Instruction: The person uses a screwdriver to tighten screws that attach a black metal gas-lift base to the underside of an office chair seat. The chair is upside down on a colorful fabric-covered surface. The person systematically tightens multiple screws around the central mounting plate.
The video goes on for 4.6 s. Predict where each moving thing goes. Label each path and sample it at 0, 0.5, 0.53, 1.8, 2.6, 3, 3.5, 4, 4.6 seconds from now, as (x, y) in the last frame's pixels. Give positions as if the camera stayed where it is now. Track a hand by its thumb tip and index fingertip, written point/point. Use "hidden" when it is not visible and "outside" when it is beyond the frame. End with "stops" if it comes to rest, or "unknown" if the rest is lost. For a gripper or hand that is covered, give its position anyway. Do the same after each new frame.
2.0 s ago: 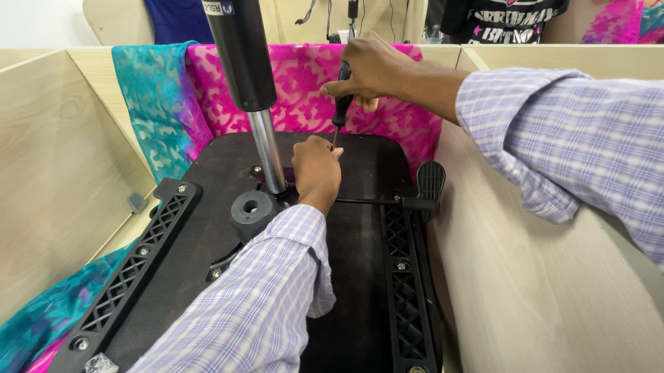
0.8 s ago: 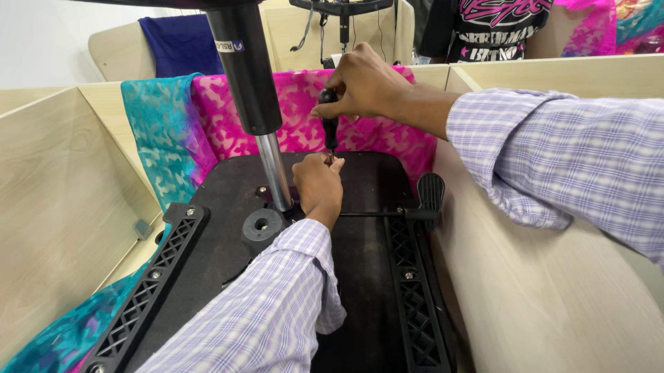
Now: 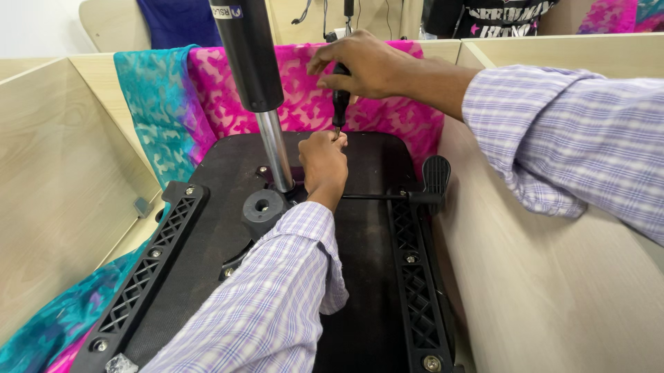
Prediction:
left hand: (343, 136)/(342, 146) (344, 135)/(344, 145) (343, 135)/(343, 144) (338, 133)/(338, 142) (337, 134)/(341, 135) (339, 134)/(340, 143) (339, 135)/(337, 144) (342, 130)/(333, 138) (341, 129)/(333, 133)
right hand: (322, 88)/(320, 76) (321, 82)/(326, 66) (322, 84)/(322, 68) (321, 89)/(315, 69) (320, 86)/(319, 68) (312, 86)/(327, 73) (324, 85)/(351, 75) (320, 83)/(350, 71) (317, 86)/(350, 79)

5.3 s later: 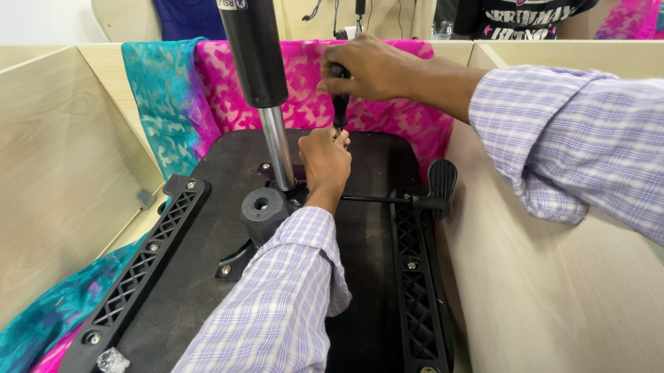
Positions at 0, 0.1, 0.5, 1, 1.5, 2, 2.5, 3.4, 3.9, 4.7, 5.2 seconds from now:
left hand: (345, 131)/(343, 142) (342, 130)/(342, 145) (345, 133)/(345, 132) (350, 130)/(344, 137) (346, 131)/(344, 137) (346, 137)/(351, 144) (348, 132)/(346, 142) (347, 133)/(340, 133) (345, 135)/(342, 141) (345, 136)/(344, 143) (345, 145)/(342, 144)
right hand: (319, 95)/(334, 75) (322, 99)/(322, 81) (335, 76)/(368, 80) (325, 97)/(358, 83) (337, 104)/(343, 85) (327, 94)/(336, 79) (323, 80)/(349, 75) (326, 91)/(364, 82) (328, 78)/(341, 65) (323, 89)/(358, 80) (348, 126)/(344, 100)

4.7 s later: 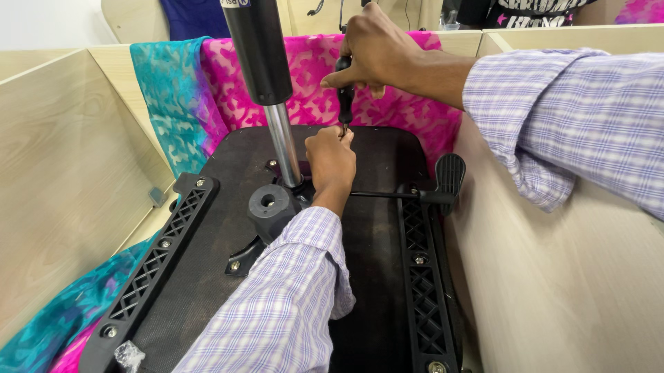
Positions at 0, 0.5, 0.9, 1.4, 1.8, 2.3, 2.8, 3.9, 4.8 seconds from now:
black-handled screwdriver: (345, 109) (349, 111) (353, 127) (366, 131) (362, 122) (361, 122) (355, 113) (361, 119) (357, 114)
left hand: (349, 134)/(348, 141) (349, 143)/(346, 142) (373, 182)/(370, 192) (373, 183)/(369, 196) (374, 183)/(369, 194) (379, 183)/(370, 202) stops
right hand: (326, 87)/(361, 77) (351, 124)/(347, 97) (359, 143)/(377, 115) (369, 139)/(383, 131) (366, 132)/(384, 120) (365, 133)/(388, 116) (368, 131)/(375, 106) (368, 127)/(389, 112) (370, 133)/(380, 109)

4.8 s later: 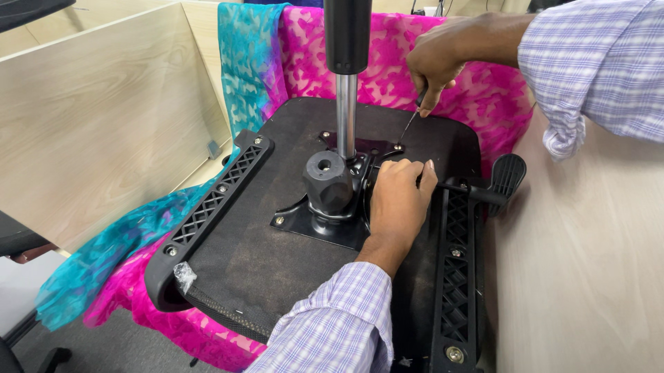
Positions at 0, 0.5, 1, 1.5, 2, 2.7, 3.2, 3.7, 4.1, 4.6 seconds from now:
black-handled screwdriver: (420, 102) (417, 102) (427, 102) (440, 112) (456, 182) (375, 284) (361, 324) (310, 333) (272, 241) (276, 207)
left hand: (432, 166)/(419, 185) (432, 161)/(423, 178) (429, 160)/(423, 175) (419, 192)/(399, 162) (364, 246)/(351, 206) (276, 267)/(285, 255) (264, 251)/(268, 240) (252, 257)/(253, 248) (242, 252)/(239, 235) (235, 240)/(237, 229)
right hand: (429, 122)/(444, 100) (420, 117)/(445, 84) (418, 121)/(447, 111) (432, 122)/(459, 130) (449, 199)/(490, 198) (355, 296)/(392, 314) (342, 348)/(368, 338) (307, 359)/(330, 332) (269, 254)/(287, 233) (272, 212)/(297, 193)

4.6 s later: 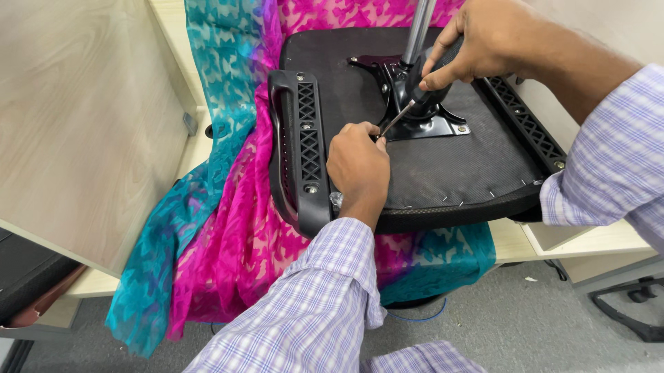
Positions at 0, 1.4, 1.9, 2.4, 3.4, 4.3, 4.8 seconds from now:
black-handled screwdriver: (423, 91) (405, 77) (401, 80) (395, 66) (392, 71) (395, 78) (398, 79)
left hand: (381, 139)/(374, 133) (389, 112)/(384, 102) (394, 102)/(387, 91) (391, 106)/(390, 99) (391, 106)/(391, 102) (394, 111)/(394, 105) (393, 117)/(396, 116)
right hand: (433, 90)/(440, 73) (422, 93)/(415, 69) (403, 100)/(412, 85) outside/(408, 21) outside/(403, 20) outside/(412, 33) (384, 1)/(414, 35)

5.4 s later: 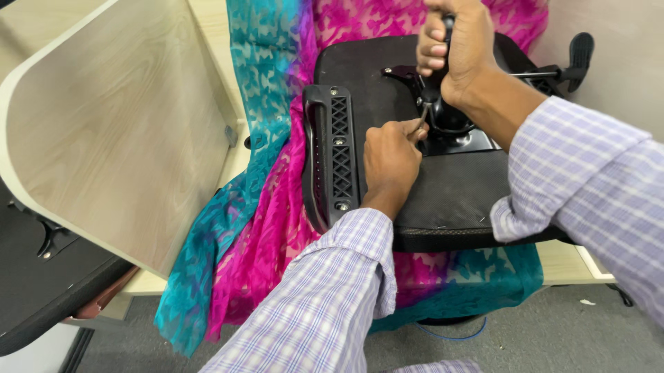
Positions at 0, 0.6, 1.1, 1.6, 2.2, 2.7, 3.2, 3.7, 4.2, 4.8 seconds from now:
black-handled screwdriver: (432, 88) (440, 97) (437, 94) (416, 97) (433, 91) (430, 94) (447, 93) (494, 108) (616, 92) (603, 92)
left hand: (420, 131)/(425, 128) (422, 134)/(421, 128) (420, 138)/(427, 133) (420, 121)/(414, 116) (426, 115)/(424, 109) (428, 120)/(427, 118) (432, 117)/(429, 107) (472, 136)/(467, 126) (543, 163)/(535, 134) (547, 150)/(541, 131)
right hand: (441, 2)/(454, 36) (456, 21)/(441, 45) (436, 11)/(459, 45) (416, 20)/(423, 49) (452, 21)/(458, 55) (407, 19)/(440, 47) (474, 16)/(459, 34) (532, 17)/(541, 62) outside (627, 20)/(649, 49)

